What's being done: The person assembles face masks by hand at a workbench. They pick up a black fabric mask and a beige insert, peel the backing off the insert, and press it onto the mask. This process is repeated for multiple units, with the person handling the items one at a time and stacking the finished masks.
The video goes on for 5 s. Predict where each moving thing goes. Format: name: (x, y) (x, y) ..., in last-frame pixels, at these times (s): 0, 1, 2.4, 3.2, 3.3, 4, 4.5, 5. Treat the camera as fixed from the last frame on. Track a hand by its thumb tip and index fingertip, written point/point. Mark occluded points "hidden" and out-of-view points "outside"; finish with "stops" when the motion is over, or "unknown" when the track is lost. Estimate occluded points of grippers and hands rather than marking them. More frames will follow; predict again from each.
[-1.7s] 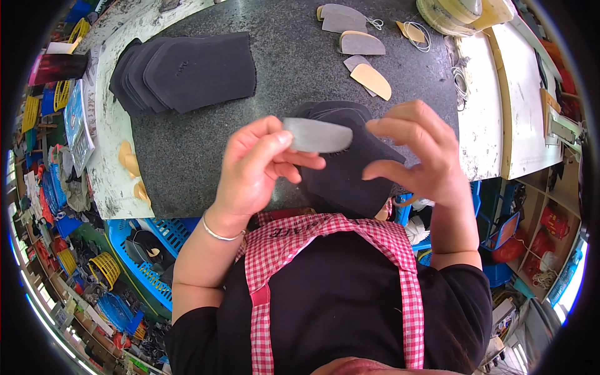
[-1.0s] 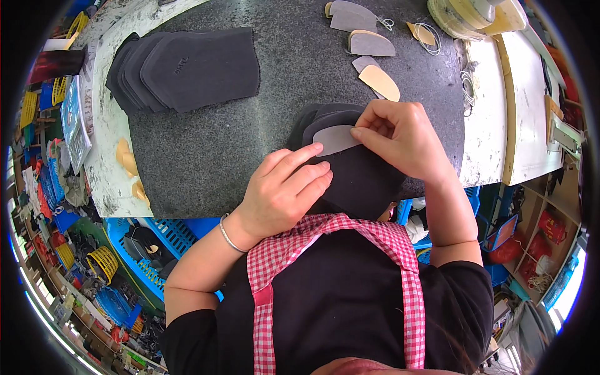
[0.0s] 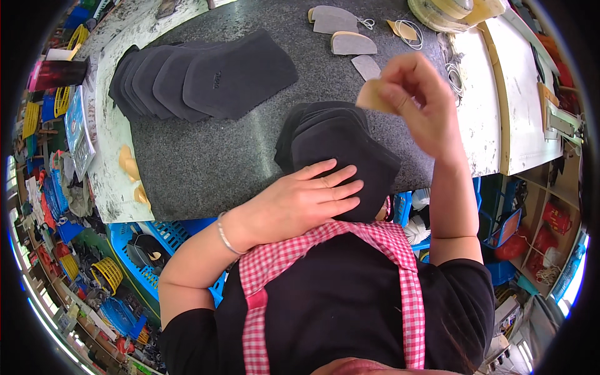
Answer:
grey insert with beige backing: (376, 97) (309, 120) (349, 146) (341, 135) (330, 144) (330, 138) hidden hidden
grey insert with beige backing: (367, 68) (367, 68) (367, 68) (367, 68) (367, 68) (364, 70) (386, 78) (316, 133)
black fabric mask: (239, 75) (239, 75) (239, 75) (239, 75) (239, 75) (240, 74) (347, 170) (345, 172)
left hand: (337, 210)/(358, 191) (290, 139)/(295, 143) (322, 158)/(325, 154) (326, 192)/(334, 180) (323, 195)/(329, 183) (236, 107)/(236, 72) (321, 194)/(342, 179) (317, 152)/(325, 145)
right hand: (381, 86)/(381, 78) (397, 118)/(393, 117) (378, 140)/(388, 134) (361, 125)/(365, 126) (348, 137)/(353, 136) (361, 70)/(382, 57) (389, 71)/(384, 61) (334, 154)/(333, 141)

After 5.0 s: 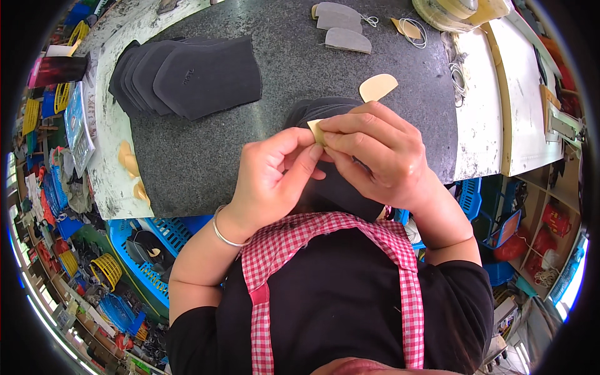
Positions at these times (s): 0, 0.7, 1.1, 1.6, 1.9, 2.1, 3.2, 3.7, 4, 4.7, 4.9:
grey insert with beige backing: (319, 131) (323, 130) (323, 131) (332, 146) (343, 137) (332, 138) (326, 131) hidden hidden hidden hidden
grey insert with beige backing: (378, 87) (378, 87) (378, 87) (378, 87) (378, 87) (378, 87) (393, 83) (347, 143) (325, 112) (325, 112) (297, 101)
black fabric mask: (208, 78) (208, 78) (208, 78) (208, 78) (208, 78) (208, 78) (234, 65) (345, 168) stops
left hand: (318, 151)/(327, 143) (318, 150)/(320, 147) (329, 157)/(328, 150) (300, 136)/(310, 159) (332, 203)/(338, 175) (325, 200)/(330, 176) (221, 100)/(231, 73) (331, 166)/(335, 151) (316, 135)/(326, 132) (304, 127)/(301, 127) (286, 129)/(275, 136)
right hand: (336, 152)/(336, 140) (340, 151)/(345, 141) (340, 152)/(342, 144) (362, 153)/(365, 136) (365, 126)/(368, 128) (350, 128)/(356, 129) (401, 77)/(398, 72) (359, 129)/(359, 120) (335, 143)/(339, 129) (401, 115)/(386, 105) (378, 200)/(371, 168)

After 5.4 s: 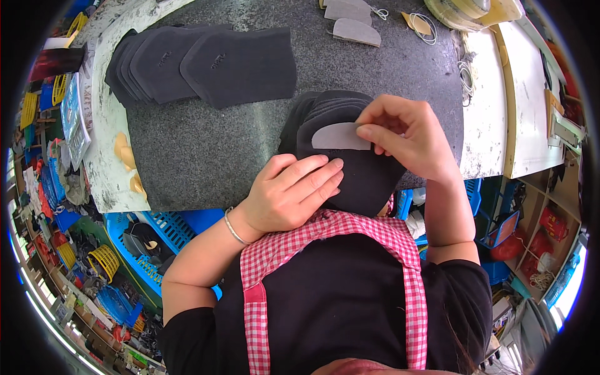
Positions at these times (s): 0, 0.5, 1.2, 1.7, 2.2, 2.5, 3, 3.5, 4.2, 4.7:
grey insert with beige backing: (357, 32) (357, 32) (398, 50) (319, 118) (331, 123) (325, 127) (339, 141) (340, 135) hidden hidden
grey insert with beige backing: hidden hidden (378, 57) (378, 57) (378, 57) (378, 57) (378, 57) (377, 54) (400, 93) (332, 106)
black fabric mask: (239, 67) (239, 67) (363, 164) (355, 167) (355, 167) (355, 167) (355, 167) (355, 167) hidden hidden
black fabric mask: hidden hidden (183, 64) (183, 64) (183, 64) (183, 64) (183, 64) (183, 61) (358, 166) (355, 168)
left hand: (331, 191)/(337, 175) (309, 175)/(324, 156) (329, 189)/(356, 163) (321, 138)/(332, 127) (328, 144)/(326, 143) (285, 124)/(293, 143) (325, 189)/(329, 180) (197, 94)/(215, 50) (345, 203)/(363, 171) (322, 134)/(332, 128)
right hand: (362, 128)/(364, 126) (348, 79)/(374, 63) (401, 50)/(398, 39) (338, 144)/(339, 128) (364, 132)/(368, 127) (384, 184)/(389, 151) (358, 133)/(365, 135) (372, 55)/(396, 53) (411, 76)/(407, 72) (341, 139)/(351, 129)

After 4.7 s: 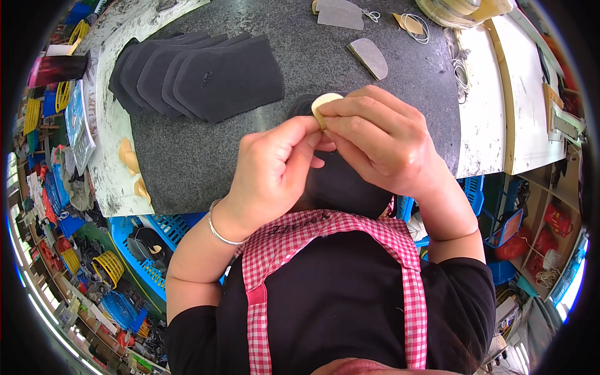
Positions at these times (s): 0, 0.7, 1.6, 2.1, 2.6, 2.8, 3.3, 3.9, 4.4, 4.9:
grey insert with beige backing: (325, 107) (334, 115) (336, 139) (336, 133) hidden hidden hidden hidden hidden hidden
grey insert with beige backing: (369, 58) (369, 58) (369, 58) (368, 54) (380, 65) (324, 135) (319, 130) (297, 119) (339, 136) (332, 136)
black fabric mask: (229, 79) (229, 79) (229, 79) (229, 72) (351, 162) stops
left hand: (317, 134)/(327, 129) (300, 131)/(301, 130) (325, 186)/(330, 179) (225, 110)/(227, 67) (340, 198)/(363, 174) (337, 188)/(340, 143) (319, 155)/(325, 140) (265, 120)/(285, 139) (327, 194)/(330, 177) (316, 187)/(323, 166)
right hand: (334, 139)/(343, 128) (400, 117)/(390, 108) (345, 134)/(358, 128) (366, 54)/(387, 48) (388, 66)/(384, 53) (348, 136)/(341, 121) (339, 146)/(340, 142) (390, 193)/(388, 161) (364, 127)/(369, 128) (347, 113)/(385, 99)

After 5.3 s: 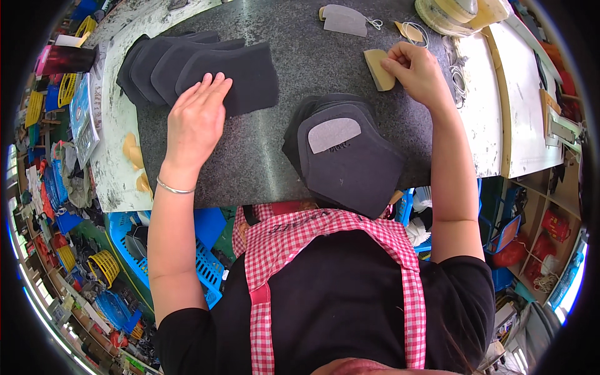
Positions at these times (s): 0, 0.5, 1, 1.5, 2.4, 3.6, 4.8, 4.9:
grey insert with beige backing: (380, 68) (421, 71) (335, 122) (330, 116) (339, 138) hidden hidden hidden
grey insert with beige backing: hidden (377, 65) (377, 65) (377, 65) (377, 65) (400, 66) (326, 134) (341, 151)
black fabric mask: (230, 79) (271, 79) (356, 176) (356, 176) (356, 176) hidden hidden hidden
black fabric mask: hidden (217, 76) (217, 76) (217, 76) (217, 76) (353, 159) (354, 165) (354, 165)
left hand: (222, 113)/(227, 76) (247, 113)/(262, 77) (323, 144)/(331, 140) (330, 145)/(330, 136) (329, 190)/(335, 178) (347, 204)/(370, 183) (295, 134)/(296, 154) (312, 144)/(313, 160)
right hand: (382, 62)/(390, 62) (423, 60)/(417, 53) (347, 125)/(348, 119) (341, 133)/(351, 127) (362, 128)/(364, 128) (400, 63)/(399, 59) (394, 194)/(393, 160) (371, 167)/(385, 139)

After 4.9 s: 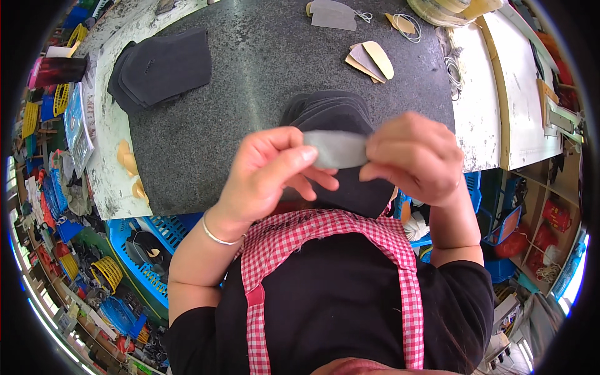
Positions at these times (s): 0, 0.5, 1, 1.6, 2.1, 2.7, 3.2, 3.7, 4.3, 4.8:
grey insert with beige backing: (335, 149) (335, 139) (328, 136) hidden hidden hidden hidden hidden hidden hidden
grey insert with beige backing: (380, 59) (380, 59) (379, 56) (387, 85) (318, 119) (326, 108) (349, 124) (331, 135) (330, 132) hidden
grey insert with beige backing: (366, 61) (366, 61) (366, 61) (366, 61) (366, 61) (366, 61) (366, 61) (366, 61) (382, 54) (329, 126)
black fabric mask: (166, 67) (166, 67) (163, 67) (350, 161) (348, 164) (348, 164) (348, 164) (348, 164) (348, 164) hidden
black fabric mask: hidden hidden hidden (198, 78) (198, 78) (198, 78) (198, 78) (198, 78) (204, 61) (354, 182)
left hand: (302, 145)/(305, 161) (327, 191)/(332, 181) (158, 99)/(171, 54) (344, 201)/(360, 168) (315, 139)/(323, 133) (296, 124)/(299, 127) (332, 189)/(337, 175) (325, 187)/(330, 177) (182, 97)/(197, 59) (342, 189)/(348, 148)
right hand: (364, 166)/(378, 137) (350, 123)/(360, 118) (375, 56)/(394, 53) (389, 73)/(386, 62) (330, 129)/(330, 118) (386, 141)/(381, 131) (373, 123)/(371, 121) (334, 133)/(361, 116) (378, 59)/(382, 60) (351, 128)/(343, 114)

